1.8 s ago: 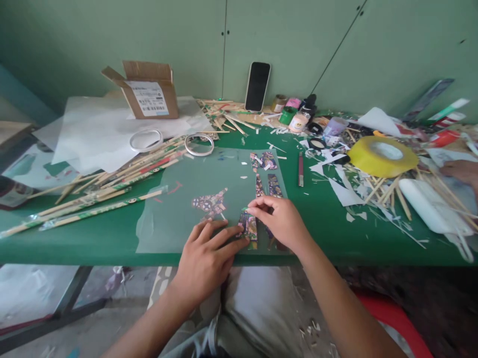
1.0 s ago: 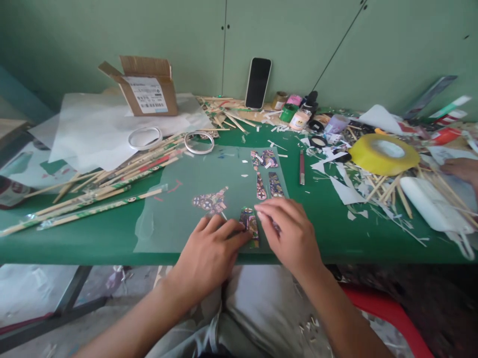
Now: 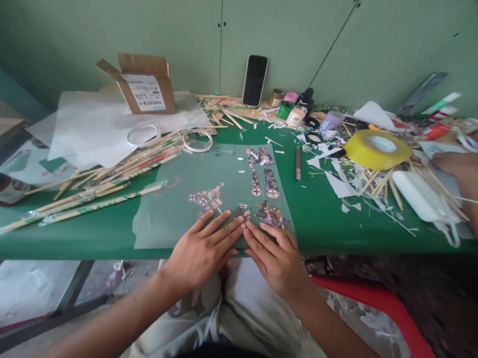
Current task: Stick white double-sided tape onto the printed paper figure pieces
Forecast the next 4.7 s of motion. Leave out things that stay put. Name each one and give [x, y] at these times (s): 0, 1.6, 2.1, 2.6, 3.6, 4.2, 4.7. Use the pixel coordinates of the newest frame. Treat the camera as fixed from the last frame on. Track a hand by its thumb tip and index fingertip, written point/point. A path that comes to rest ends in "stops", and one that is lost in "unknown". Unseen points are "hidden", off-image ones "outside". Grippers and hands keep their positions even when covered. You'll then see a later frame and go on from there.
white double-sided tape roll: [197, 140] [197, 140] [197, 140] [197, 140] [215, 133] [212, 128] [199, 131]
narrow white-backed paper figure piece: hidden hidden hidden [254, 195] [222, 167] stops
translucent plastic sheet: [212, 194] [217, 185] [221, 188] [217, 190] stops
left hand: [235, 248]/[246, 227] [234, 223]/[251, 210] [244, 226]/[256, 212] [220, 182]/[228, 176] [224, 145]/[226, 142] [223, 140]/[222, 145] [205, 143]/[210, 140]
right hand: [250, 246]/[240, 231] [214, 248]/[212, 228] unknown

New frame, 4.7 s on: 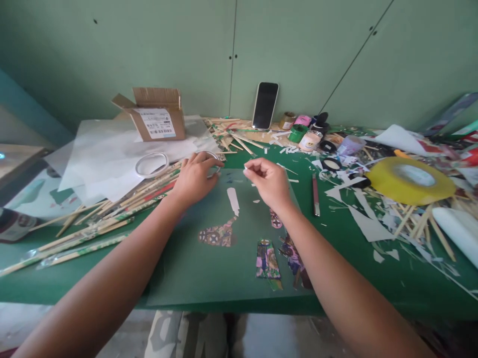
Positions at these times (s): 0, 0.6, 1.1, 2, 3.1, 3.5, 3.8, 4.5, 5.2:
white double-sided tape roll: [210, 162] [203, 163] [203, 163] [203, 163] [203, 163] [203, 163] [204, 164] [227, 169] [225, 166]
narrow white-backed paper figure piece: [233, 201] [234, 201] [237, 186] [238, 188] [240, 189] [241, 190] [240, 200] [241, 205] [241, 205]
left hand: [216, 173]/[221, 168] [230, 195]/[228, 189] [237, 183]/[233, 177] [243, 180]/[242, 178] [242, 175]/[238, 180] [238, 176]/[238, 184] [205, 178]/[206, 171] [238, 180]/[233, 186] [237, 178]/[232, 190]
right hand: [246, 170]/[245, 168] [237, 178]/[236, 179] [241, 176]/[238, 171] [241, 175]/[244, 173] [242, 173]/[246, 169] [241, 173]/[241, 180] [237, 187]/[235, 188] [242, 174]/[245, 178] [240, 173]/[240, 181]

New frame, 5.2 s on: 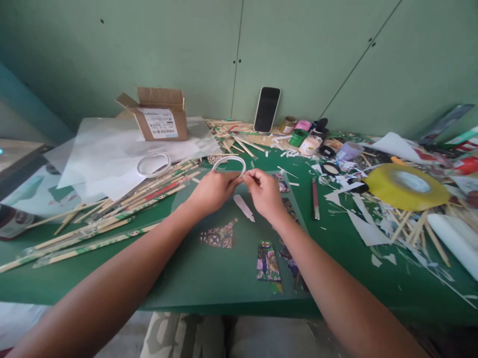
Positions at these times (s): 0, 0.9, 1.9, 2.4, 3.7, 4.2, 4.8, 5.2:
white double-sided tape roll: [229, 168] [207, 170] stops
narrow white-backed paper figure piece: [243, 207] [248, 198] [244, 197] [244, 197] [242, 197] [240, 199] [241, 200] [244, 198]
left hand: [240, 180]/[235, 192] [233, 200]/[241, 201] [240, 175]/[236, 182] [233, 190]/[236, 189] [232, 197]/[237, 200] [231, 198]/[240, 198] [234, 199]/[244, 197] [235, 200]/[242, 205]
right hand: [243, 175]/[243, 183] [252, 185]/[252, 187] [251, 174]/[250, 178] [251, 189]/[253, 196] [248, 196]/[249, 203] [249, 195]/[251, 201] [250, 197]/[253, 202] [250, 194]/[255, 196]

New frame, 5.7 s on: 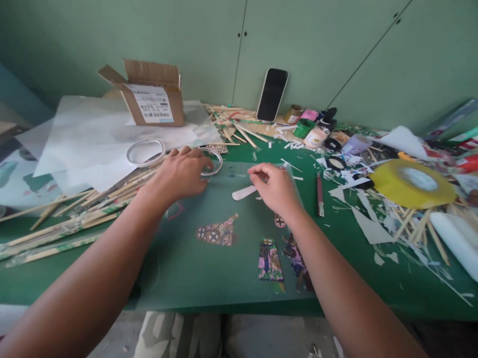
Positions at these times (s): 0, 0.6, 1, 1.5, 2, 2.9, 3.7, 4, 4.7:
white double-sided tape roll: [207, 162] [235, 165] [222, 162] [220, 162] [207, 158] stops
left hand: [204, 176]/[214, 168] [240, 181]/[241, 179] [236, 175]/[234, 179] [231, 171]/[229, 178] [237, 177]/[237, 177] [235, 187]/[234, 177] [231, 195]/[233, 191] [233, 194]/[237, 194] [209, 173]/[215, 167]
right hand: [252, 175]/[248, 176] [247, 173]/[247, 176] [245, 173]/[244, 166] [265, 159]/[261, 162] [242, 181]/[241, 163] [248, 179]/[249, 187] [248, 186]/[248, 193] [245, 187]/[248, 192] [255, 172]/[249, 173]

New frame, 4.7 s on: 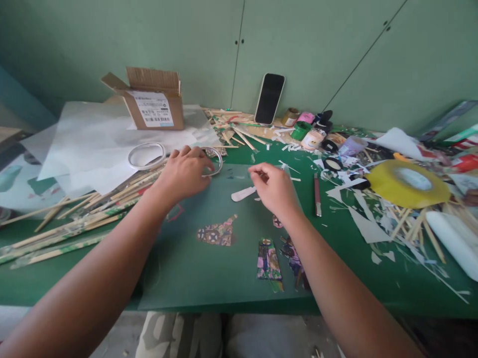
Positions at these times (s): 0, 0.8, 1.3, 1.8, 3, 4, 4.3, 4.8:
white double-sided tape roll: [207, 162] [231, 171] [224, 163] [227, 163] [213, 166] stops
left hand: [209, 175]/[215, 169] [240, 181]/[242, 183] [236, 179]/[234, 182] [239, 175]/[235, 182] [241, 172]/[239, 178] [246, 195]/[251, 196] [244, 193]/[251, 195] [242, 194]/[252, 191]
right hand: [254, 174]/[248, 175] [247, 174]/[241, 174] [243, 176]/[241, 176] [252, 165]/[251, 172] [253, 174]/[251, 173] [259, 184]/[266, 194] [258, 185]/[262, 195] [261, 182]/[264, 186]

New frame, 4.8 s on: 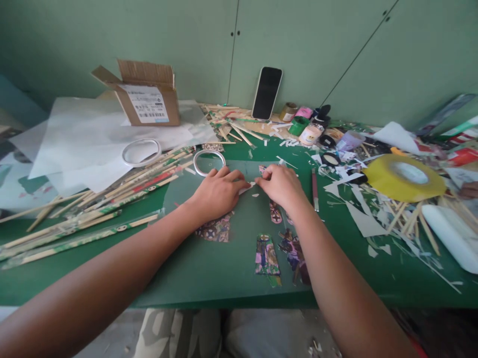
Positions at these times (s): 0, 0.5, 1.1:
left hand: [239, 190]/[249, 188] [237, 189]/[242, 179] [241, 193]/[237, 182]
right hand: [257, 179]/[260, 182] [249, 182]/[249, 182] [244, 194]/[249, 191]

